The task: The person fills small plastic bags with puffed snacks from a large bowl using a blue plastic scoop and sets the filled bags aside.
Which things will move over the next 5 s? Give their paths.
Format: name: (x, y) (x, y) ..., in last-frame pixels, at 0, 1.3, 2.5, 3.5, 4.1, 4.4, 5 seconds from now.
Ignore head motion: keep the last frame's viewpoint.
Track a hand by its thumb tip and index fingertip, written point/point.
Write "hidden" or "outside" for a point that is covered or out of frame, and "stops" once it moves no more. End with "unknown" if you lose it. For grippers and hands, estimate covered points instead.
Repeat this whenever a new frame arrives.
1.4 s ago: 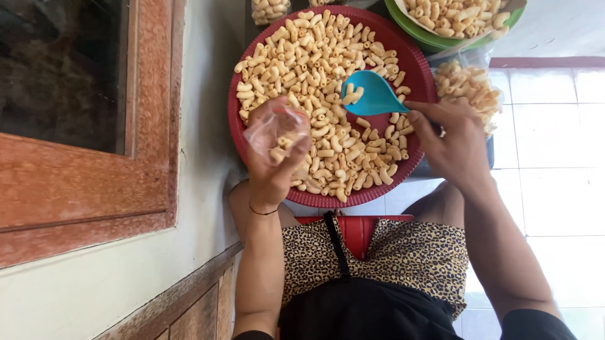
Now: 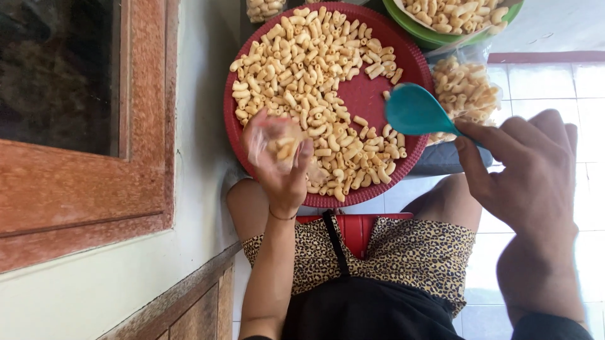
blue plastic scoop: (420, 113) (372, 99) (378, 88) (366, 87) (347, 56) (347, 61) (406, 84)
small clear zip bag of snacks: (278, 146) (249, 197) (257, 191) (332, 125) (326, 92) (324, 96) (289, 129)
left hand: (309, 143)/(266, 112) (263, 187)/(218, 170) (277, 182)/(242, 161) (361, 124)/(321, 89) (356, 100)/(317, 63) (355, 103)/(315, 66) (315, 122)/(282, 101)
right hand: (460, 135)/(459, 128) (398, 128)/(397, 121) (406, 102)/(401, 96) (421, 121)/(416, 108) (388, 98)/(389, 84) (396, 107)/(395, 96) (432, 109)/(434, 100)

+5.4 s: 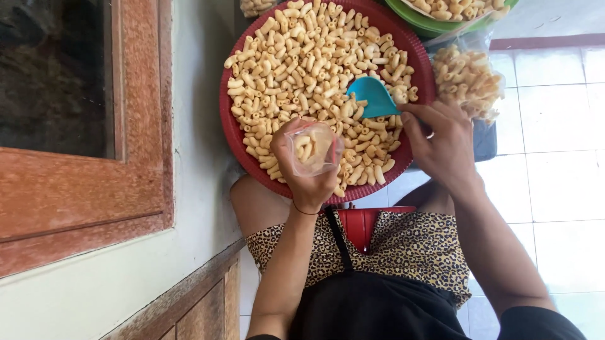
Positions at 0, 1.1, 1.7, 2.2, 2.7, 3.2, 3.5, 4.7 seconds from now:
blue plastic scoop: (376, 99) (347, 124) (396, 96) (388, 114) (398, 107) (363, 112) (342, 123) (377, 108)
small clear zip bag of snacks: (311, 149) (320, 140) (316, 136) (314, 136) (316, 135) (320, 141) (320, 141) (315, 137)
right hand: (405, 113)/(402, 108) (392, 172)/(388, 159) (443, 138)/(435, 130) (415, 141)/(412, 131) (445, 131)/(435, 123) (431, 157)/(418, 142) (395, 172)/(387, 159) (408, 128)/(401, 121)

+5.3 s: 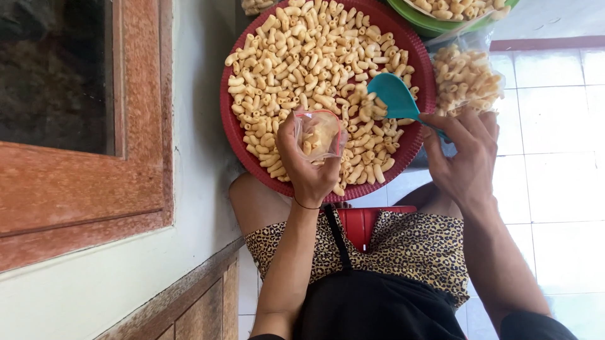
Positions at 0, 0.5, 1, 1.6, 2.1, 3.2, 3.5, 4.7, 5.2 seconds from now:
blue plastic scoop: (396, 98) (383, 99) (387, 88) (379, 99) (380, 103) (346, 124) (343, 138) (377, 96) (391, 93)
small clear zip bag of snacks: (320, 135) (318, 136) (318, 134) (320, 134) (314, 135) (318, 139) (318, 148) (312, 139) (312, 139)
right hand: (426, 127)/(423, 117) (415, 123)/(412, 114) (446, 125)/(435, 113) (438, 160)/(428, 152) (405, 126)/(402, 122) (398, 176)/(388, 164) (400, 185)/(384, 174) (409, 116)/(402, 112) (442, 120)/(433, 109)

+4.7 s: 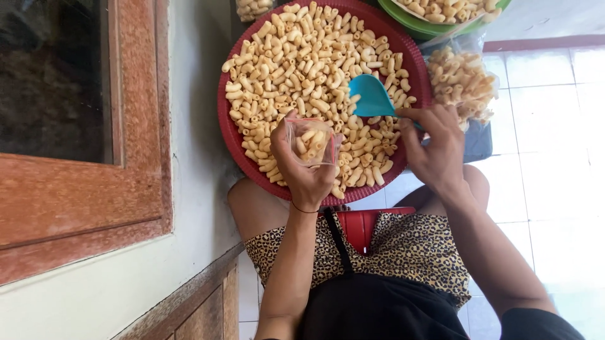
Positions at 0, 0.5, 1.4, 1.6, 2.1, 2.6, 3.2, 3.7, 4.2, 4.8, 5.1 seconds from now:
blue plastic scoop: (374, 99) (388, 96) (360, 126) (406, 95) (353, 105) (377, 93) (384, 89) (381, 96) (375, 102) (376, 104) (380, 96)
right hand: (406, 118)/(399, 114) (439, 122)/(430, 111) (428, 177)/(419, 190) (446, 124)/(437, 120) (380, 118)/(376, 111) (409, 111)/(408, 103) (416, 108)/(413, 100) (416, 116)/(413, 108) (409, 118)/(408, 111) (413, 125)/(411, 118) (436, 130)/(433, 124)

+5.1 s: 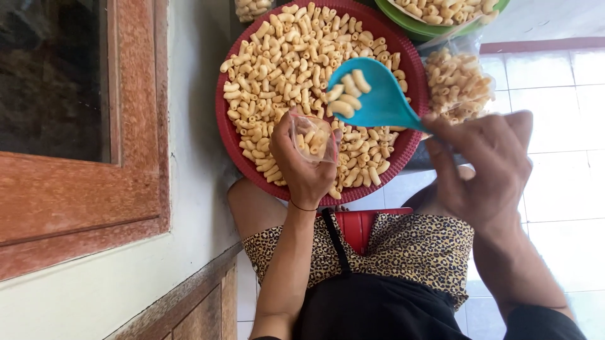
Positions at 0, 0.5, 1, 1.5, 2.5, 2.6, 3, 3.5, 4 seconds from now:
blue plastic scoop: (375, 97) (336, 132) (412, 75) (400, 50) (373, 88) (375, 87) (376, 93) (340, 118) (352, 112)
small clear zip bag of snacks: (313, 139) (313, 143) (286, 139) (286, 145) (303, 157) (303, 156) (304, 153) (314, 136) (311, 140)
left hand: (337, 135)/(294, 111) (335, 140)/(291, 112) (324, 130)/(272, 103) (319, 138)/(278, 111) (336, 153)/(282, 124) (335, 152)/(283, 123) (339, 150)/(286, 120) (339, 136)/(298, 104) (338, 130)/(294, 108)
right hand: (431, 130)/(428, 125) (385, 172)/(372, 164) (467, 142)/(466, 124) (411, 85)/(416, 72) (403, 122)/(398, 111) (406, 119)/(400, 109) (418, 121)/(410, 110) (397, 168)/(383, 157) (425, 166)/(412, 155)

